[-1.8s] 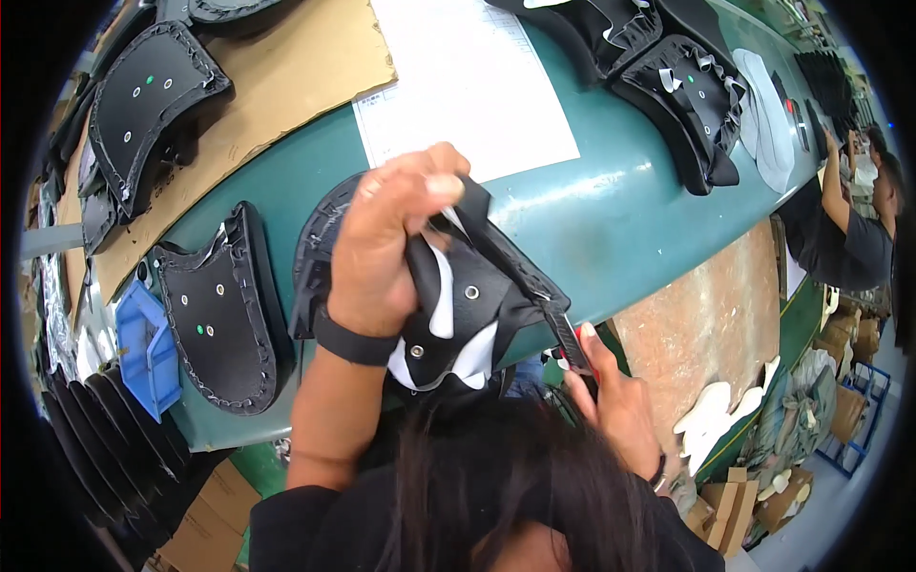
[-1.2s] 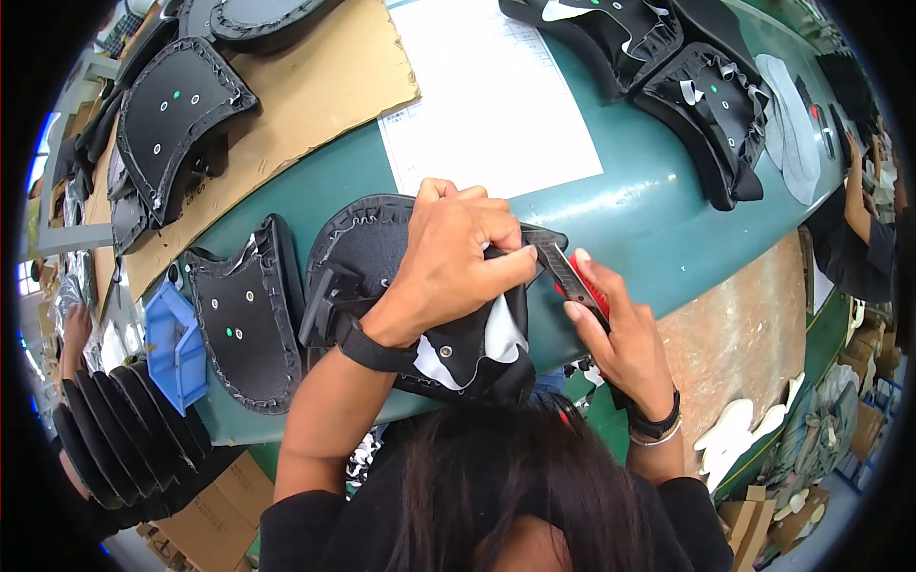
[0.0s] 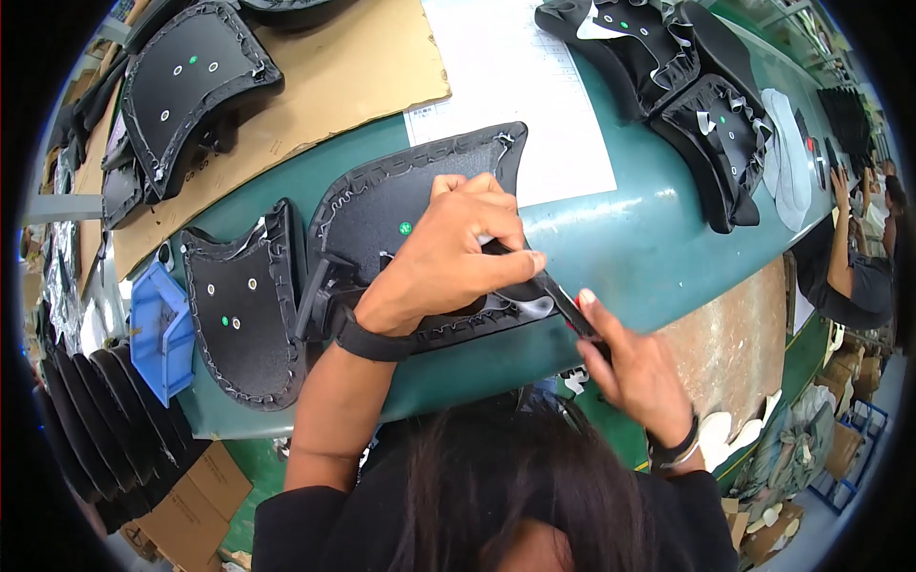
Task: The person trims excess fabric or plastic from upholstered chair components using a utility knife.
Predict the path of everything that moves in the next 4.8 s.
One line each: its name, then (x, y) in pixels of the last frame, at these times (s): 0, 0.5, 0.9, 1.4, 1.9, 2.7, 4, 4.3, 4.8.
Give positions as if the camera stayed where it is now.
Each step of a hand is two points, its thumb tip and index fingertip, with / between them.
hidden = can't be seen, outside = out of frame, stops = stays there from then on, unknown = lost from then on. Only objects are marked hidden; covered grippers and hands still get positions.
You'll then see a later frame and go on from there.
red utility knife: (575, 317) (595, 271) (568, 322) (585, 295) (550, 280) (533, 326) (648, 256) (574, 309) (566, 324)
black upholstered chair pad: (422, 240) (452, 310) (456, 311) (433, 345) (413, 351) (406, 388) (368, 45) stops
black upholstered chair pad: (623, 46) (623, 46) (623, 46) (623, 46) (623, 46) (623, 46) (475, 310) (482, 353) (472, 355)
black and white fabric strip: (501, 279) (461, 250) (397, 225) (495, 328) (475, 381) (371, 466) hidden hidden hidden
left hand: (536, 270)/(493, 270) (439, 209)/(405, 223) (274, 121)/(321, 151) (517, 317)/(485, 323) (480, 441)/(447, 438) (377, 491)/(361, 484) (441, 308)/(441, 265) (475, 360)/(496, 303) (477, 384)/(492, 330)
right hand: (579, 348)/(584, 289) (609, 298)/(601, 242) (561, 351)/(579, 291) (570, 331)/(596, 262) (529, 320)/(546, 255) (535, 351)/(552, 319) (610, 292)/(625, 254) (572, 335)/(570, 290) (581, 350)/(535, 311)

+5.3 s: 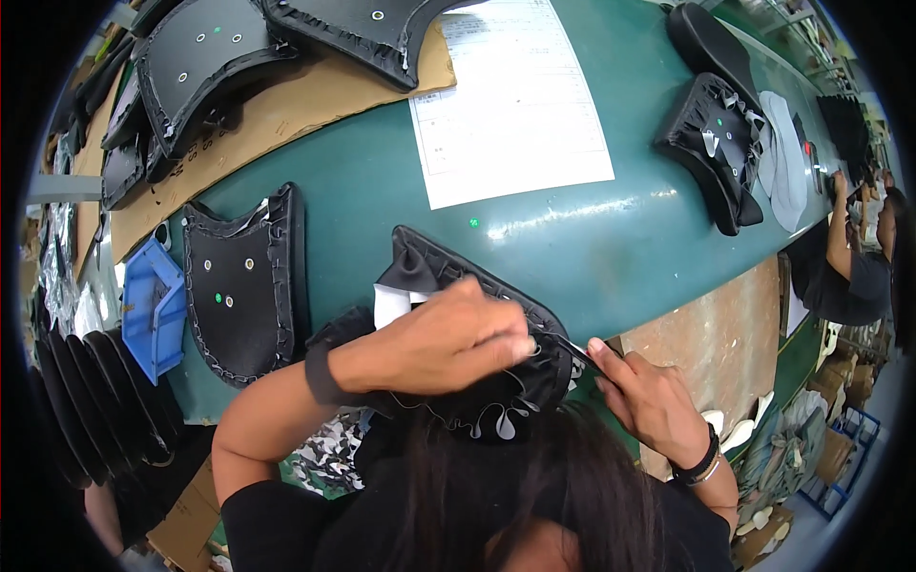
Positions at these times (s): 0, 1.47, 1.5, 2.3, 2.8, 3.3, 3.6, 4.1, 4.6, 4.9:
red utility knife: (587, 359) (570, 272) (565, 272) (575, 336) (574, 339) (577, 306) (602, 361) (600, 348) (623, 301) (568, 309)
black upholstered chair pad: (465, 343) (463, 347) (465, 347) (453, 324) (452, 329) (440, 304) (457, 319) (452, 315) (435, 306) (441, 303)
black and white fabric strip: (494, 365) (424, 294) (425, 291) (459, 309) (467, 308) (432, 292) (471, 253) (476, 238) (495, 245) (485, 237)
left hand: (522, 365)/(510, 349) (432, 291)/(420, 289) (449, 297)/(444, 286) (531, 355)/(509, 332) (527, 281)/(498, 301) (532, 306)/(504, 298) (457, 200)/(456, 238) (523, 205)/(495, 217) (555, 278)/(537, 263) (520, 277)/(505, 285)
right hand: (606, 387)/(593, 337) (594, 292)/(560, 247) (589, 289)/(549, 245) (585, 365)/(575, 310) (576, 364)/(573, 308) (598, 326)/(575, 276) (599, 374)/(593, 324) (587, 366)/(597, 314) (615, 326)/(632, 273) (567, 337)/(587, 279)

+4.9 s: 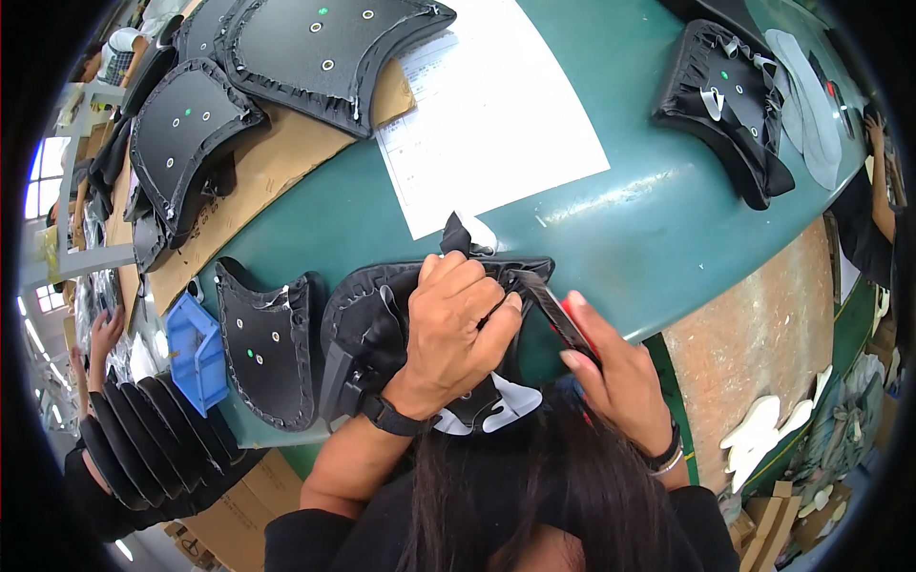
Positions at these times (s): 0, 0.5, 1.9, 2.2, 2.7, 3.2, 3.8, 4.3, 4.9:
red utility knife: (567, 327) (557, 389) (589, 325) (577, 304) (580, 364) (554, 327) (580, 292) (781, 46) outside
black upholstered chair pad: (429, 336) (448, 333) (467, 305) (463, 352) (462, 361) (459, 359) (484, 338) (136, 126) (136, 126)
smooth black chair cushion: (716, 11) (716, 11) (716, 11) (716, 11) (716, 11) (716, 11) (716, 11) (716, 11) outside
black and white fabric strip: (465, 265) (425, 311) (425, 305) (492, 324) (466, 365) (461, 369) (390, 334) (409, 325) hidden
left hand: (508, 300)/(491, 311) (380, 242)/(414, 279) (398, 294)/(376, 308) (493, 305)/(469, 333) (476, 380)/(418, 372) (444, 411)/(392, 382) (388, 329)/(366, 307) (419, 393)/(440, 365) (369, 359)/(359, 355)
right hand: (571, 356)/(582, 293) (558, 407)/(543, 351) (602, 357)/(593, 300) (606, 337)/(582, 286) (574, 395)/(582, 325) (568, 367)/(560, 306) (538, 334)/(561, 295) (761, 45)/(769, 40) outside

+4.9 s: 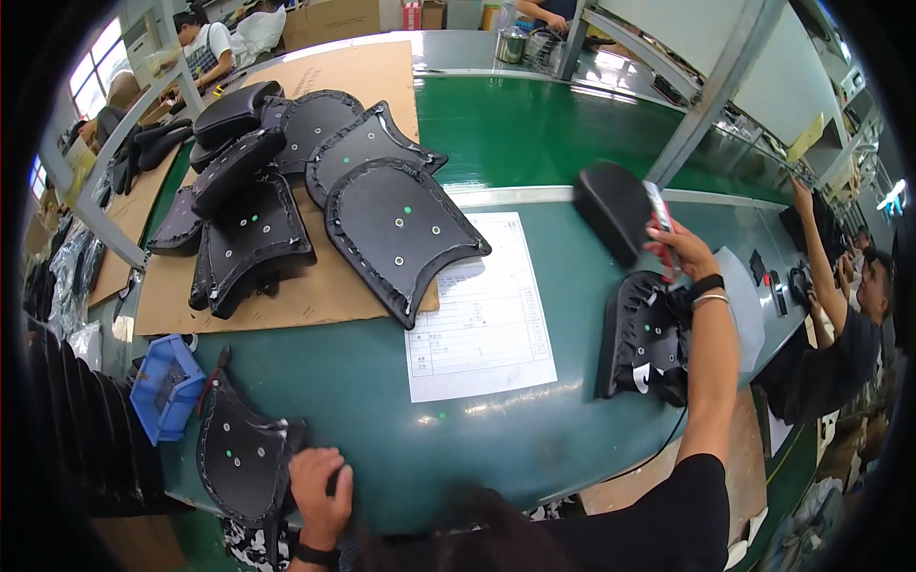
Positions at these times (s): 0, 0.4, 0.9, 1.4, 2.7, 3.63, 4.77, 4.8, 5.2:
red utility knife: (663, 226) (711, 312) (554, 482) (531, 482) (527, 515) (479, 495) (508, 452) stops
black upholstered chair pad: (647, 336) (645, 336) (485, 409) (437, 481) (429, 502) (408, 497) (392, 446) (398, 446) (418, 447)
smooth black chair cushion: (615, 209) (598, 197) stops
left hand: (346, 471)/(340, 465) (493, 429)/(489, 412) (433, 415)/(433, 382) (447, 479)/(465, 461) (413, 500)/(420, 477) (454, 498)/(423, 504) (470, 439)/(453, 430) (473, 432)/(455, 426) (410, 390)/(391, 395)
right hand: (651, 231)/(649, 223) (692, 308)/(694, 298) (521, 492)/(529, 471) (519, 495)/(527, 471) (534, 538)/(505, 503) (502, 524)/(484, 481) (523, 475)/(515, 435) (525, 468)/(516, 427) (523, 468)/(519, 428)

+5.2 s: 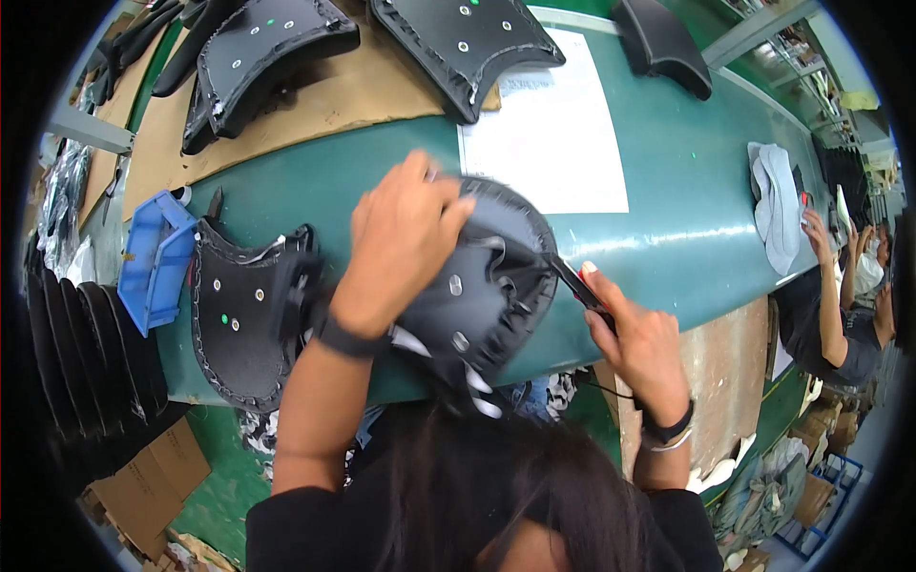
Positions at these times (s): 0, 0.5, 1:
red utility knife: (580, 287) (564, 297) (573, 324)
black upholstered chair pad: (465, 286) (468, 332) (464, 316)
left hand: (466, 205)/(438, 214) (517, 270)/(489, 266) (521, 342)/(498, 328)
right hand: (590, 316)/(591, 264) (575, 334)/(558, 280) (592, 350)/(577, 299)

